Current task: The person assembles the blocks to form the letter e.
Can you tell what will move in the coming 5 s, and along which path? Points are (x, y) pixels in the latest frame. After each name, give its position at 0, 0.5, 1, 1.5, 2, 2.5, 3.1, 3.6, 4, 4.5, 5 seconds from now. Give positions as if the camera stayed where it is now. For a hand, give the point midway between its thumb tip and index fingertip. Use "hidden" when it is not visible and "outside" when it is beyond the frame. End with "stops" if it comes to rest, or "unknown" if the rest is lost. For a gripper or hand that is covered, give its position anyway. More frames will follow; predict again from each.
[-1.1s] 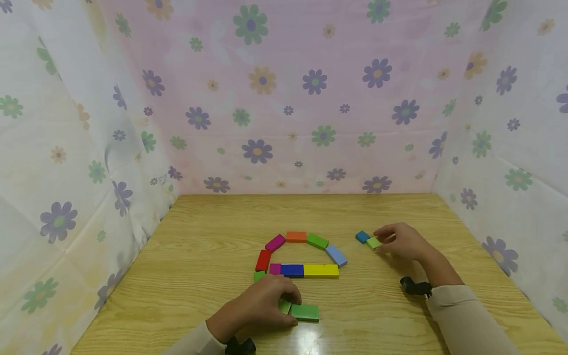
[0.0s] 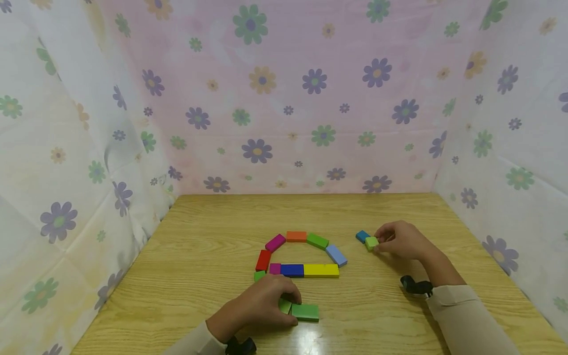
small light green square block: (372, 243) (361, 244) (345, 260) (334, 285) (328, 300) (326, 305) stops
right hand: (380, 245) (370, 247) (355, 262) (344, 286) (339, 301) (336, 307) (336, 309) (336, 302) (344, 270) (362, 237) (367, 239)

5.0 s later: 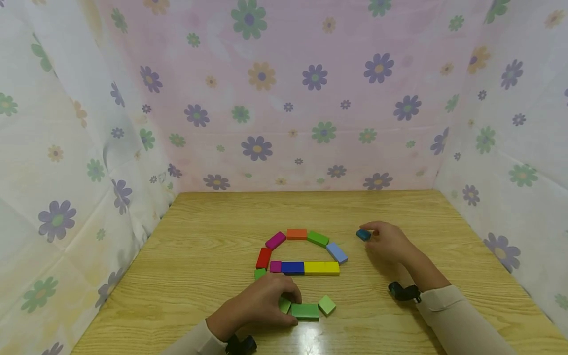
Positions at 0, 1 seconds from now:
small teal blue square block: (363, 235) (344, 288)
right hand: (368, 237) (352, 288)

